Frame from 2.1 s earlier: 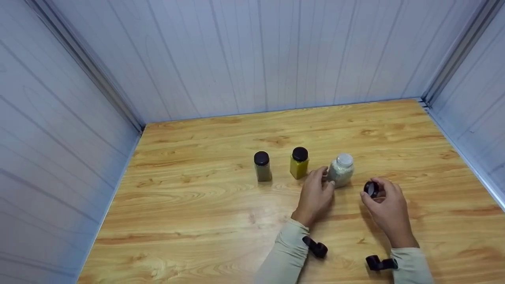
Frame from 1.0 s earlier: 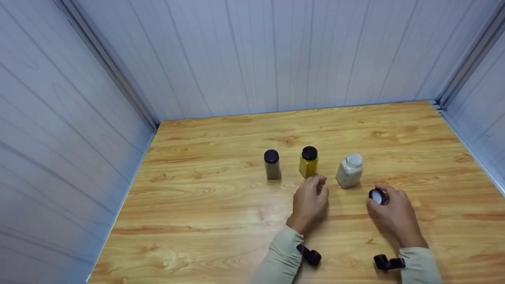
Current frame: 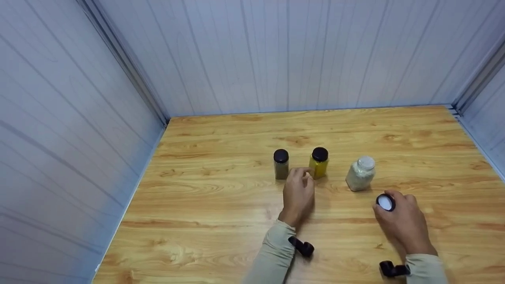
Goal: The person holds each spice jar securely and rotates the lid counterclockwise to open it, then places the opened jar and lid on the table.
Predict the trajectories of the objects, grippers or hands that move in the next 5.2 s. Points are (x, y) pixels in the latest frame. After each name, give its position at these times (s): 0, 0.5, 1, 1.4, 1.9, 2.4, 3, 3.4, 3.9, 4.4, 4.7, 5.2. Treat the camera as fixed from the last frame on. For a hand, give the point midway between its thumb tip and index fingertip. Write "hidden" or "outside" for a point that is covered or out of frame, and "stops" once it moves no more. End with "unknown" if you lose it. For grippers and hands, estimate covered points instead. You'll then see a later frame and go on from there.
left hand: (308, 172) (309, 172) (308, 166) (309, 162) stops
right hand: (376, 196) (378, 197) (377, 197) (377, 197) (378, 197) (383, 193) (378, 191) (354, 194) (336, 191) (328, 182) (327, 176) (328, 168)

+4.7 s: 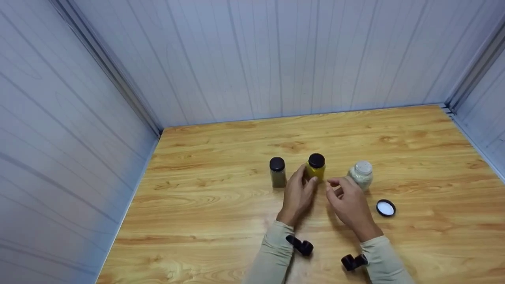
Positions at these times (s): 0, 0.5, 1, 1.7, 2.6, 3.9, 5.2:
right hand: (325, 183) (325, 174) (319, 165) (316, 163) stops

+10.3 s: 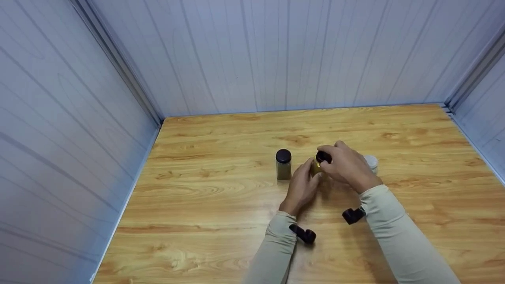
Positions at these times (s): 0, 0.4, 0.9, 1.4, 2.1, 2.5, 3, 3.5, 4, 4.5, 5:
smaller black jar lid with white liner: (324, 156) (324, 157) (323, 156) (323, 156) (324, 156) (324, 156) (324, 156) (324, 154) (325, 154) (331, 158) (333, 160)
right hand: (318, 153) (321, 154) (323, 154) (323, 156) (322, 156) (323, 154) (321, 154) (321, 153) (323, 152) (326, 156) (328, 159)

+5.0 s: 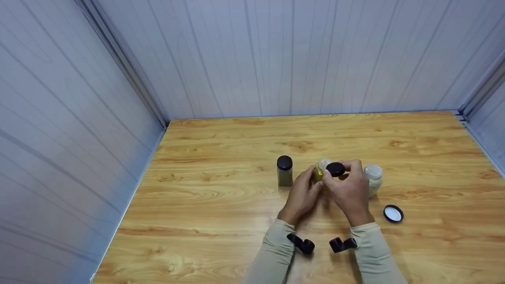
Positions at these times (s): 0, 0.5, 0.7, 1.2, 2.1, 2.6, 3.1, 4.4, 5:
smaller black jar lid with white liner: (335, 169) (337, 173) (338, 176) (347, 187) (349, 197) (352, 201) (351, 205) (350, 217) (352, 220)
left hand: (317, 171) (317, 171) (318, 172) (318, 172) (317, 172) (318, 172) (319, 172) (314, 173) (308, 181)
right hand: (330, 168) (333, 170) (334, 174) (342, 183) (341, 194) (345, 196) (343, 199) (343, 212) (343, 212)

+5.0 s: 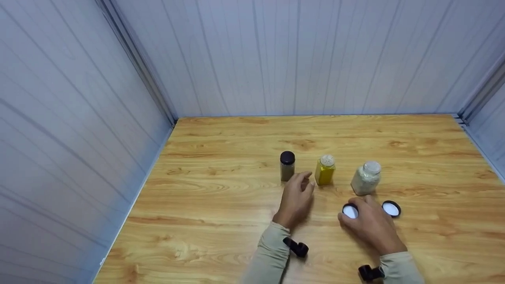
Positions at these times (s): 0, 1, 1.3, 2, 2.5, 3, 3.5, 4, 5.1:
left hand: (310, 176) (280, 176) (277, 173) (269, 167) (275, 165) (280, 165) (283, 164) stops
right hand: (342, 207) (347, 198) (347, 196) (333, 201) (320, 196) (311, 183) (299, 174) (295, 165) (292, 164)

